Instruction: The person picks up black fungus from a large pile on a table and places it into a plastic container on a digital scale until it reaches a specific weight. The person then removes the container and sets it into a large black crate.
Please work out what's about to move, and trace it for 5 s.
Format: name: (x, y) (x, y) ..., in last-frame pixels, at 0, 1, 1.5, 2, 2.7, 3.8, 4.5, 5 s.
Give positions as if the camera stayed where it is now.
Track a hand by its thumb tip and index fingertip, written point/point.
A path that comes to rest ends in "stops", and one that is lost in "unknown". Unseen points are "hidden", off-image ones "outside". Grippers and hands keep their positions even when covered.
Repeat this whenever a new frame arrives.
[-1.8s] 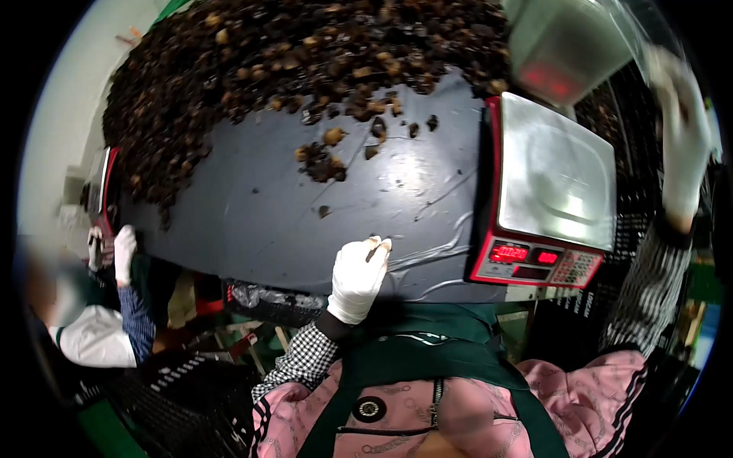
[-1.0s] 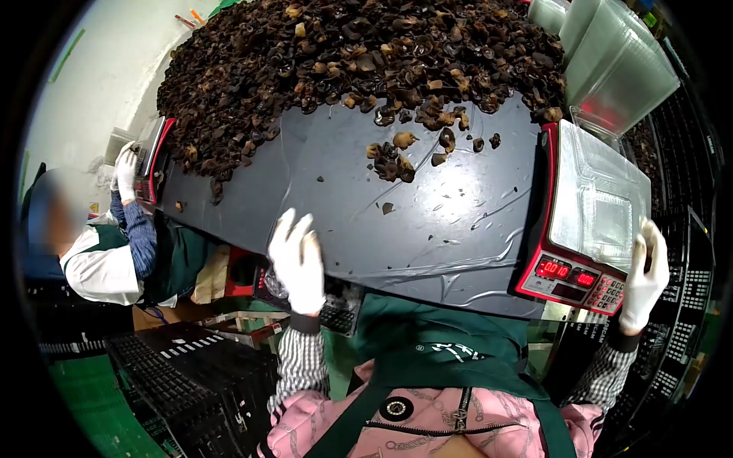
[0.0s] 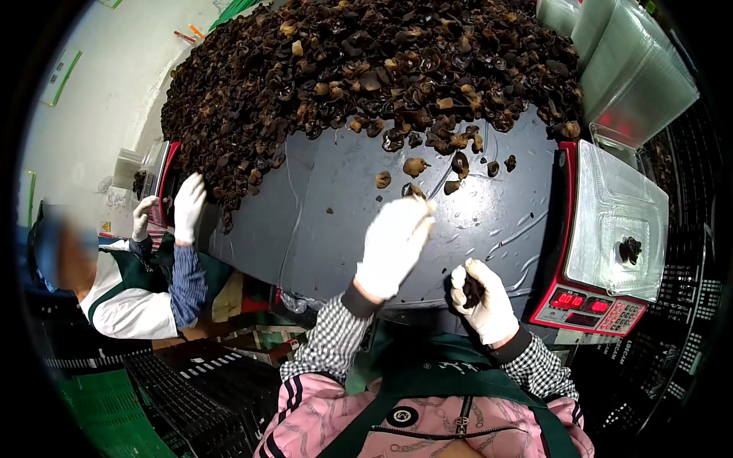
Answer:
handful of black fungus: (472, 291) (493, 290) (486, 292) (479, 306) (568, 336) (626, 256) stops
left hand: (429, 227)/(430, 207) (481, 227)/(495, 215) (468, 176)/(475, 160) (483, 139)/(493, 130) (491, 175)/(506, 165) (477, 199)/(493, 184) (451, 193)/(460, 185) (448, 194)/(457, 183)
right hand: (473, 261)/(461, 274) (514, 267)/(492, 225) (502, 256)/(487, 249) (491, 271)/(474, 274) (589, 317)/(581, 301) (541, 264)/(511, 250) (496, 282)/(482, 250) (491, 289)/(473, 251)

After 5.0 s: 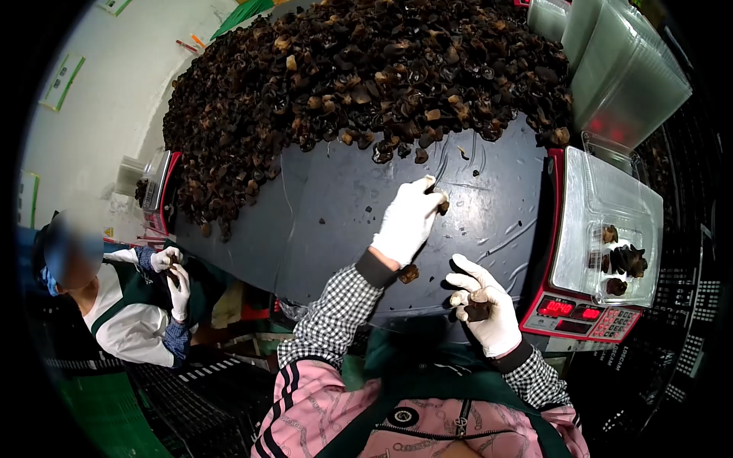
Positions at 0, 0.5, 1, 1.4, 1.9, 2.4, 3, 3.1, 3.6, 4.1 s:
small bunch of black fungus: (478, 310) (476, 311) (470, 311) (511, 342) hidden hidden hidden hidden hidden hidden
large heap of black fungus: hidden hidden hidden hidden hidden hidden (396, 69) (396, 69) (410, 57) (424, 83)
left hand: (434, 205)/(443, 193) (458, 281)/(467, 250) (441, 281)/(459, 252) (400, 258)/(410, 241) (436, 275)/(437, 260) (293, 318)/(279, 306) (353, 109)/(323, 83) (349, 79)/(325, 62) (359, 18)/(350, 39) (393, 51)/(396, 49)
right hand: (476, 298)/(459, 260) (473, 293)/(464, 258) (465, 285)/(461, 273) (510, 317)/(504, 292) (632, 265)/(640, 242) (522, 284)/(531, 247) (463, 68)/(489, 60) (468, 45)/(492, 33) (444, 11)/(456, 14) (443, 42)/(453, 54)

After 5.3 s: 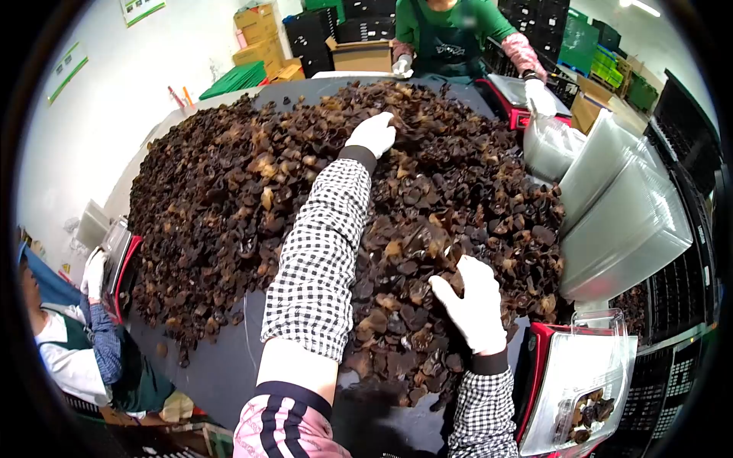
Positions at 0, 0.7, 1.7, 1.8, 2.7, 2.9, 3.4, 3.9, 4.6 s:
large heap of black fungus: (407, 315) (391, 371) (391, 371) (391, 371) (391, 371) (391, 371) hidden hidden hidden
light brown fungus piece: hidden hidden (312, 392) (320, 407) outside hidden hidden hidden hidden
handful of black fungus: hidden (350, 430) (350, 430) (350, 430) (350, 430) (352, 431) outside outside outside
left hand: (392, 131)/(391, 119) (266, 181)/(266, 154) (290, 361)/(326, 345) (320, 385)/(329, 352) outside/(271, 454) (335, 453)/(347, 441) (419, 422)/(431, 400) (384, 422)/(394, 408) (491, 411)/(502, 403)
right hand: (434, 283)/(459, 260) (416, 340)/(443, 304) (403, 422)/(411, 394) (404, 429)/(410, 406) outside/(428, 457) outside outside/(417, 456) outside outside

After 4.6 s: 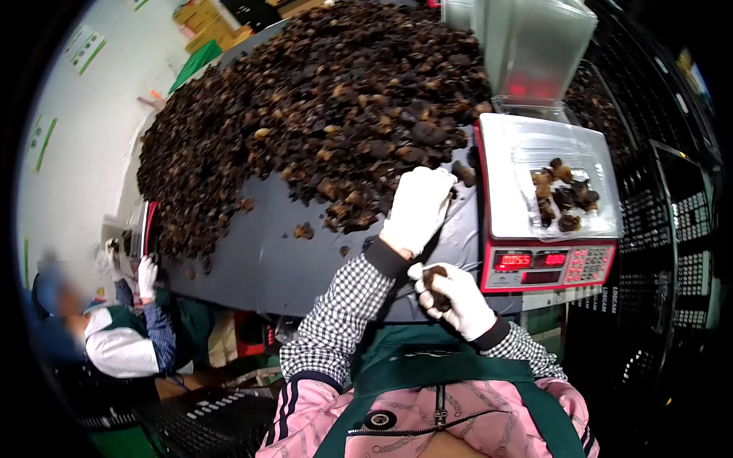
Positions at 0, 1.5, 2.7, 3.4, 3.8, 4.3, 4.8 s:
handful of black fungus: (436, 286) (592, 193) hidden hidden hidden hidden hidden
handful of black fungus: hidden hidden (407, 234) (435, 249) (439, 255) (416, 217) (405, 244)
left hand: (447, 195)/(452, 182) (564, 187)/(560, 183) (312, 342)/(307, 333) (342, 225)/(345, 202) (414, 242)/(420, 229) (341, 324)/(347, 317) (329, 286)/(327, 278)
right hand: (431, 277)/(418, 275) (619, 172)/(607, 173) (410, 245)/(407, 219) (432, 259)/(432, 247) (442, 261)/(436, 247) (415, 226)/(418, 200) (404, 255)/(399, 235)

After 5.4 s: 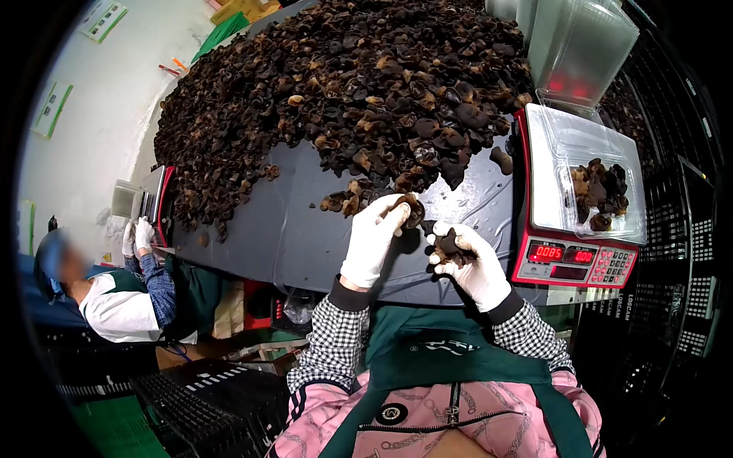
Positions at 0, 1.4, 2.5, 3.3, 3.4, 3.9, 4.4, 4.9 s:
handful of black fungus: (449, 247) (456, 268) (460, 249) (466, 255) (468, 255) (612, 198) (601, 184) (601, 189)
left hand: (406, 209)/(411, 199) (368, 200)/(371, 188) (448, 257)/(445, 243) (448, 254)/(452, 251) (449, 251)/(453, 250) (394, 241)/(398, 236) (314, 319)/(309, 318) (433, 232)/(442, 212)
right hand: (459, 237)/(440, 229) (451, 246)/(439, 235) (461, 252)/(457, 242) (470, 256)/(465, 254) (475, 255)/(468, 254) (616, 210)/(622, 196) (602, 181)/(610, 158) (546, 266)/(549, 238)

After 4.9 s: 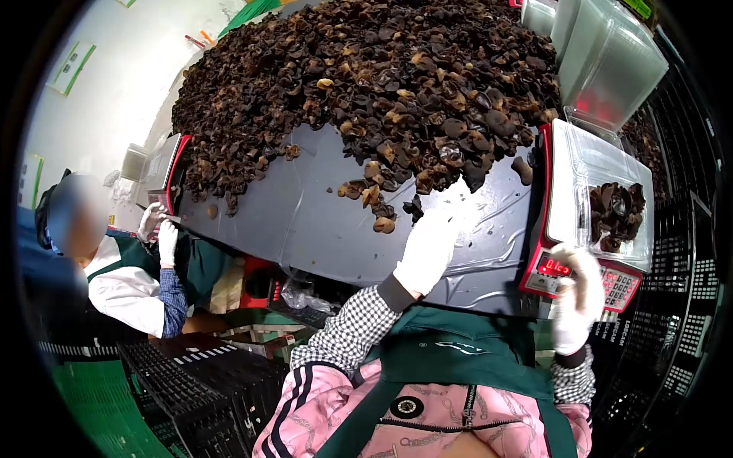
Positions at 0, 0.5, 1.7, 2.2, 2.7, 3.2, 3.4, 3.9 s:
handful of black fungus: hidden hidden (456, 275) (459, 278) (455, 282) (628, 204) (624, 215) (605, 209)
brown fungus piece: hidden hidden hidden (376, 186) (362, 183) (620, 201) (641, 197) (614, 200)
left hand: (449, 232)/(460, 212) (461, 257)/(471, 231) (394, 202)/(390, 183) (383, 189)/(375, 179) (369, 181)/(365, 175) (618, 209)/(623, 193) (633, 218)/(645, 204) (596, 206)/(623, 170)
right hand: (559, 277)/(564, 250) (483, 236)/(459, 233) (452, 252)/(440, 245) (455, 250)/(443, 249) (467, 254)/(451, 248) (654, 212)/(657, 195) (665, 213)/(667, 194) (644, 236)/(651, 213)

